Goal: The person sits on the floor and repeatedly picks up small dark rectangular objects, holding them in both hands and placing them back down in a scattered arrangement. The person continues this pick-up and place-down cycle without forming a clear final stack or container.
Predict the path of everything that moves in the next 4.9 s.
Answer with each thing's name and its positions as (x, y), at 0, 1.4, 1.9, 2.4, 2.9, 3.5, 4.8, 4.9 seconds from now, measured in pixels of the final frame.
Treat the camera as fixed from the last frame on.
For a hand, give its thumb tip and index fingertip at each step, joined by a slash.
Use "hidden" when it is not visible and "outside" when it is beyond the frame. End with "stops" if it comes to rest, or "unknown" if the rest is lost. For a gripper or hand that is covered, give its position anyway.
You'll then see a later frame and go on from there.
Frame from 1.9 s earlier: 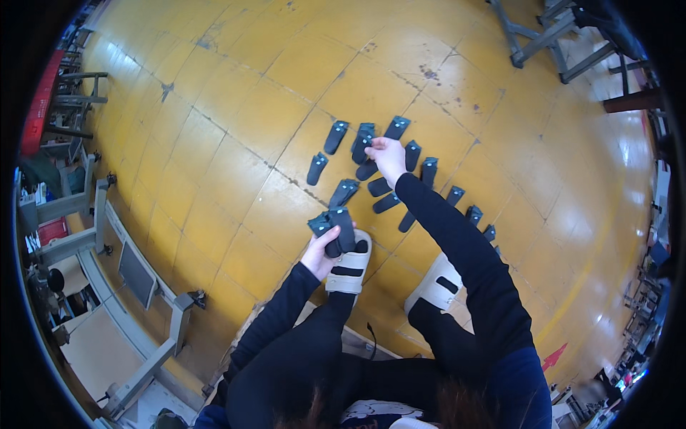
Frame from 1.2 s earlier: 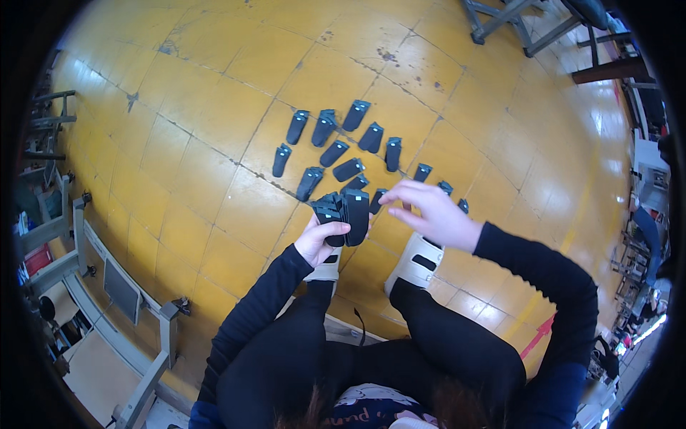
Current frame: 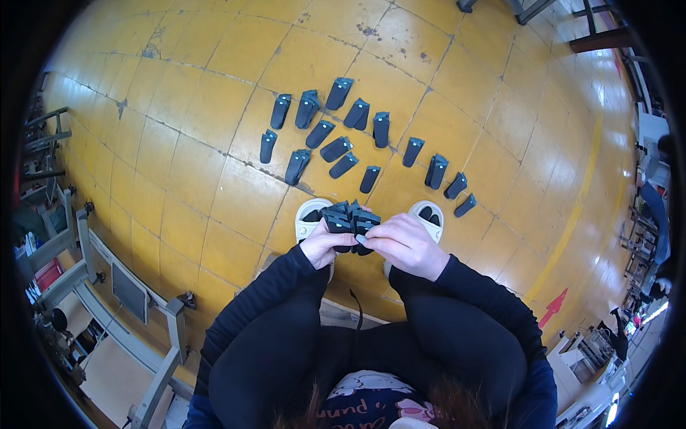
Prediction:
bunch of dark fabric pieces: (349, 224) (341, 219) (347, 229) (346, 229) (339, 229) (338, 230) (320, 230) (321, 230)
dark fabric piece: (362, 239) (358, 265) (375, 213) (371, 206) (364, 195) (377, 185) (408, 188) (408, 189)
left hand: (357, 239)/(365, 211) (352, 230)/(349, 203) (354, 244)/(363, 213) (351, 240)/(353, 220) (344, 242)/(352, 209) (344, 241)/(352, 209) (327, 241)/(326, 221) (328, 241)/(326, 221)
right hand: (377, 246)/(371, 239) (370, 262)/(367, 259) (387, 216)/(389, 212) (391, 214)/(392, 205) (378, 233)/(368, 207) (386, 218)/(380, 194) (414, 203)/(409, 193) (414, 203)/(409, 194)

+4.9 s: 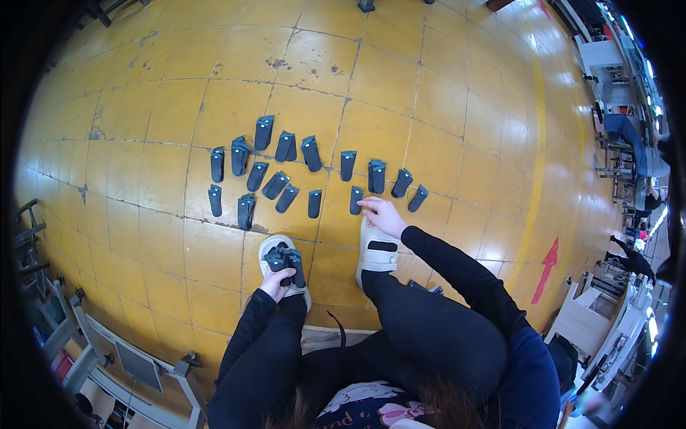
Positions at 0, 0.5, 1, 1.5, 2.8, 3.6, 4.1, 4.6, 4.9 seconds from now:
bunch of dark fabric pieces: (285, 264) (285, 264) (286, 264) (288, 264) (288, 239) (288, 246) (288, 251) (220, 248) (145, 261)
dark fabric piece: (356, 201) (355, 202) (355, 203) (344, 205) hidden (309, 250) (305, 247) (390, 224) (442, 302)
left hand: (294, 272)/(288, 254) (293, 271)/(288, 255) (295, 270)/(290, 255) (296, 270)/(292, 257) (306, 249)/(297, 222) (299, 258)/(289, 227) (288, 264)/(294, 234) (219, 261)/(226, 224) (143, 276)/(136, 219)
right hand: (366, 212)/(358, 205) (365, 212)/(358, 207) (366, 211)/(360, 209) (356, 213)/(348, 208) (315, 249)/(307, 226) (319, 250)/(321, 245) (320, 243)/(321, 240) (399, 223)/(402, 217) (446, 303)/(446, 300)

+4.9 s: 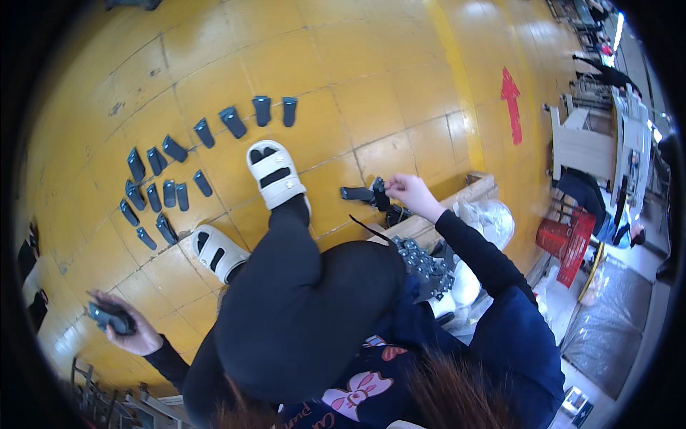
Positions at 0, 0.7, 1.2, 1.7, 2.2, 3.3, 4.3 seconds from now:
bunch of dark fabric pieces: (111, 319) (90, 384) outside (113, 379) (144, 241) (173, 244) (164, 247)
dark fabric piece: (381, 195) (374, 203) (348, 191) (338, 204) hidden hidden hidden
dark fabric piece: hidden hidden hidden hidden hidden (180, 233) (175, 215)
left hand: (114, 329)/(92, 297) (102, 403)/(59, 359) outside/(100, 408) (126, 401)/(92, 356) (147, 249)/(147, 218) (176, 244)/(170, 230) (166, 245)/(158, 235)
right hand: (389, 193)/(388, 190) (375, 199)/(372, 195) (351, 196)/(348, 187) (340, 192)/(339, 180) (189, 170)/(186, 164) (182, 223)/(177, 218) (174, 209)/(170, 204)

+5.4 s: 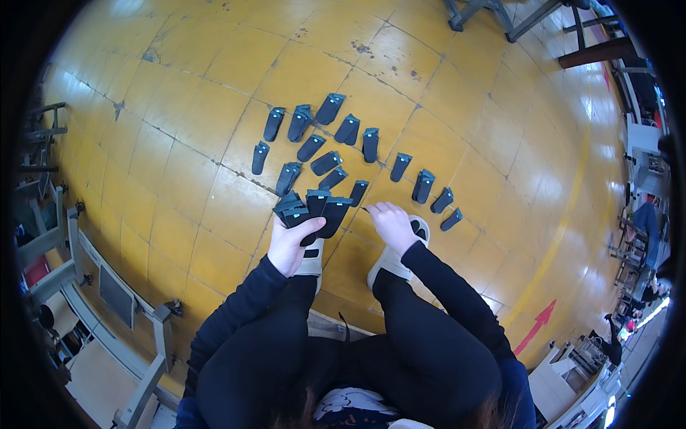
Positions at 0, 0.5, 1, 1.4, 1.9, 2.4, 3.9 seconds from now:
bunch of dark fabric pieces: (312, 213) (319, 221) (314, 240) (311, 236) (312, 236) (315, 236) (277, 143)
dark fabric piece: (366, 209) (381, 205) (381, 203) (387, 205) (386, 209) (389, 210) hidden
left hand: (322, 222)/(315, 204) (328, 228)/(323, 211) (318, 244)/(318, 235) (313, 241)/(313, 229) (315, 242)/(316, 230) (318, 241)/(319, 233) (280, 145)/(279, 138)
right hand: (376, 216)/(373, 209) (388, 212)/(386, 204) (391, 211)/(390, 208) (393, 213)/(393, 207) (392, 215)/(393, 209) (395, 214)/(396, 210) (385, 241)/(383, 239)

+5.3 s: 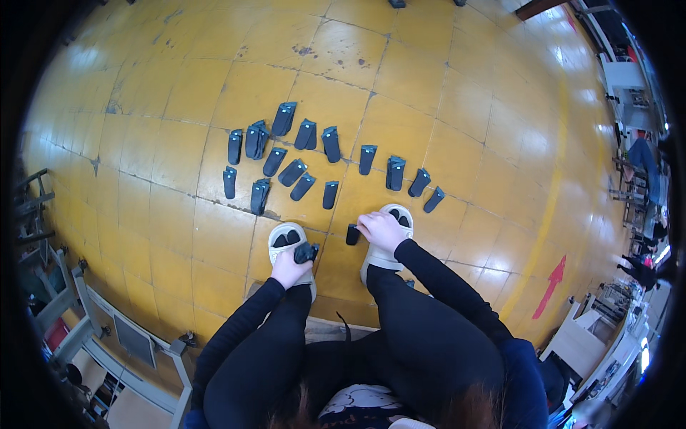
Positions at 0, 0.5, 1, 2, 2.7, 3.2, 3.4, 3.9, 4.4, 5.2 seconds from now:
dark fabric piece: (353, 234) (354, 231) (354, 229) (354, 230) (355, 230) (355, 230) (356, 230) (354, 230) (365, 203) (352, 212)
right hand: (360, 226)/(366, 226) (361, 222)/(366, 222) (361, 220)/(365, 220) (363, 221)/(367, 220) (363, 221)/(367, 220) (363, 221)/(366, 220) (363, 222)/(367, 221) (362, 221)/(365, 221) (377, 202)/(378, 201) (362, 203)/(363, 201)

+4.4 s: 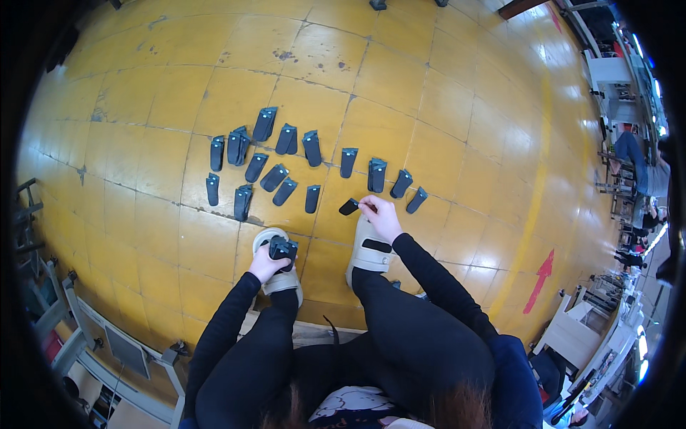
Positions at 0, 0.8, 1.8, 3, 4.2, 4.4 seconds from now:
bunch of dark fabric pieces: (283, 251) (285, 251) (282, 250) (280, 252) (314, 243) (359, 236)
dark fabric piece: (349, 207) (337, 216) (329, 219) hidden (313, 201) (313, 201)
left hand: (288, 261)/(290, 253) (290, 260)/(292, 251) (290, 261)/(291, 250) (289, 264)/(289, 253) (319, 265)/(301, 214) (294, 208)/(293, 197)
right hand: (361, 206)/(362, 204) (346, 207)/(347, 205) (339, 216)/(338, 214) (301, 202)/(284, 192) (311, 244)/(303, 239) (356, 235)/(353, 230)

